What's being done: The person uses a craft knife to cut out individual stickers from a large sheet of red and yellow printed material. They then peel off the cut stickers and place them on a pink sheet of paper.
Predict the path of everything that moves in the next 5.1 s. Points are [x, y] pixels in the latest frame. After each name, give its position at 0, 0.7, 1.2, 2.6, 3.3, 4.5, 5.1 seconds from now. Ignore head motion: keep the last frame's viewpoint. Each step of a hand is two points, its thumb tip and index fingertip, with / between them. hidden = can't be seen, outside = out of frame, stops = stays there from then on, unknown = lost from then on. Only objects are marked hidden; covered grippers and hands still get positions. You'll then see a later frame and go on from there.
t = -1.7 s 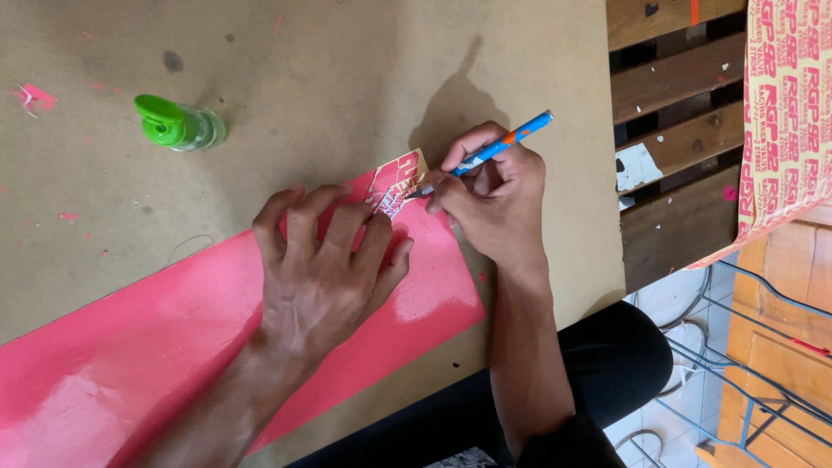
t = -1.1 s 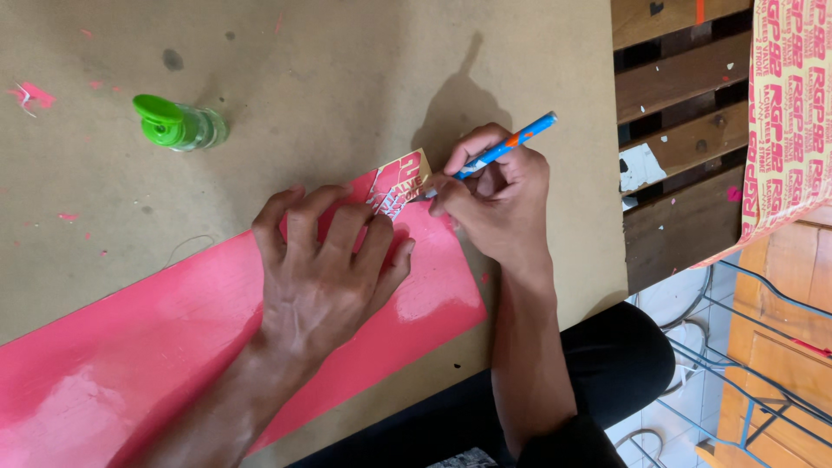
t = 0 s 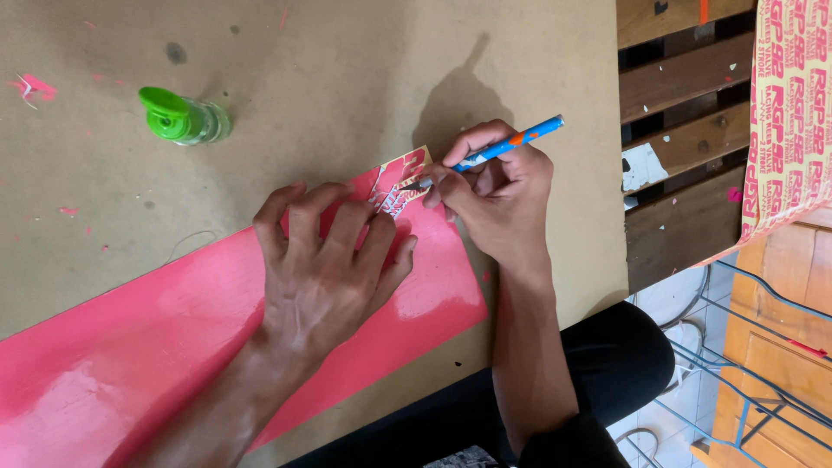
blue and orange craft knife: [502, 147] [504, 135] [500, 129] [505, 139] [495, 136] [506, 135] [493, 155]
right hand: [433, 173]/[455, 176] [449, 161]/[460, 151] [437, 154]/[456, 151] [445, 164]/[464, 162] [434, 160]/[454, 158] [455, 162]/[466, 156] [433, 186]/[451, 188]

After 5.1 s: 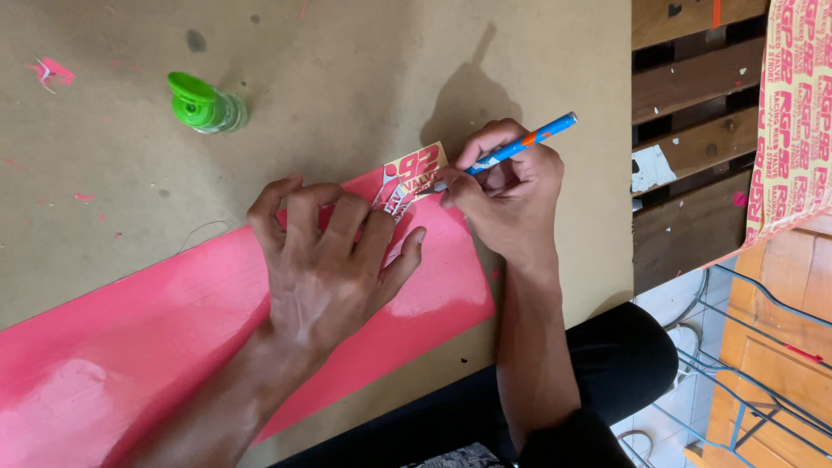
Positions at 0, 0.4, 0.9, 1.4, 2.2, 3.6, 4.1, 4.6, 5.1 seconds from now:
blue and orange craft knife: [508, 151] [505, 148] [508, 153] [535, 138] [503, 151] [496, 154] [489, 151] stops
left hand: [416, 222]/[379, 234] [417, 222]/[377, 236] [415, 223]/[373, 238] [395, 223]/[365, 227] [366, 230]/[348, 240] [362, 226]/[335, 235] [362, 224]/[334, 233] [359, 220]/[330, 235] [360, 222]/[327, 239]
right hand: [447, 180]/[466, 183] [445, 179]/[464, 177] [460, 198]/[468, 183] [474, 163]/[494, 155] [456, 176]/[469, 171] [451, 172]/[460, 164] [445, 166]/[454, 161] [446, 168]/[457, 161] [442, 159]/[454, 156]

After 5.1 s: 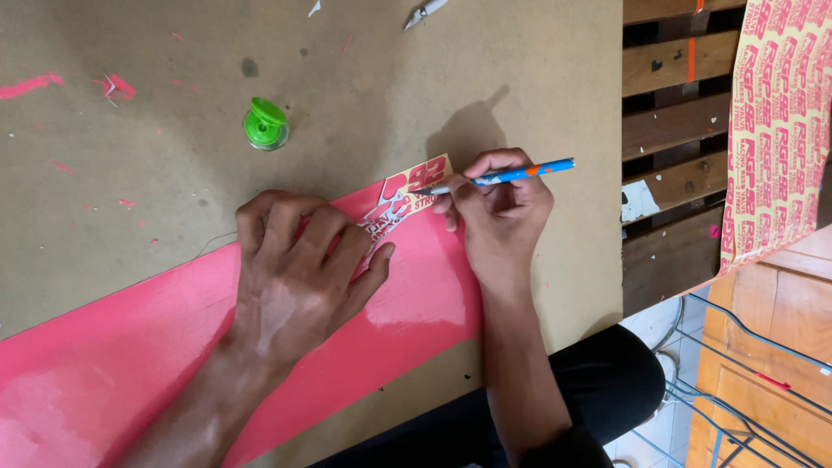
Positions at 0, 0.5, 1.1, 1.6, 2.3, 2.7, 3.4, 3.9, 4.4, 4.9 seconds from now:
blue and orange craft knife: [506, 177] [509, 189] [503, 187] [502, 187] [499, 189] [495, 191] [526, 204] [502, 189] [495, 181] [498, 178]
left hand: [386, 239]/[354, 254] [386, 238]/[348, 256] [385, 240]/[347, 256] [383, 239]/[345, 257] [376, 237]/[343, 258] [372, 236]/[341, 261] [359, 228]/[330, 264] [357, 226]/[323, 267] stops
right hand: [458, 186]/[471, 184] [463, 196]/[477, 198] [455, 197]/[469, 197] [455, 201]/[467, 199] [449, 203]/[464, 202] [444, 206]/[459, 208] [475, 197]/[494, 205] [453, 194]/[469, 196] [449, 184]/[464, 186] [451, 184]/[463, 184]

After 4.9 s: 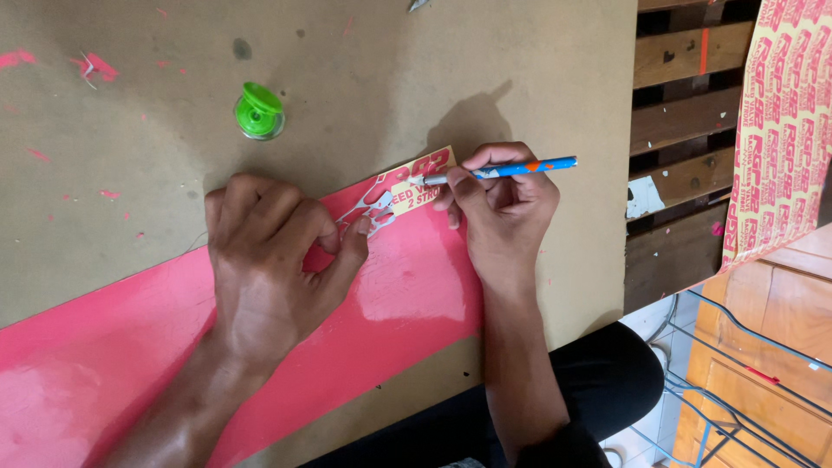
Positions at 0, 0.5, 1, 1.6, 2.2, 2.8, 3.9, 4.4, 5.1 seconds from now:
blue and orange craft knife: [507, 170] [494, 181] [519, 187] [492, 186] [494, 184] [491, 183] [487, 187] [496, 180] [488, 176]
left hand: [357, 218]/[321, 264] [357, 217]/[318, 265] [355, 216]/[313, 270] [349, 214]/[311, 271] [351, 215]/[309, 272] [349, 215]/[306, 272] [353, 215]/[306, 274] [350, 221]/[305, 275] [346, 223]/[297, 278]
right hand: [457, 176]/[471, 176] [441, 192]/[456, 192] [465, 186]/[484, 194] [446, 196]/[456, 196] [443, 192]/[456, 192] [442, 193]/[453, 193] [437, 196]/[449, 197] [445, 185]/[459, 188] [440, 178]/[453, 180]

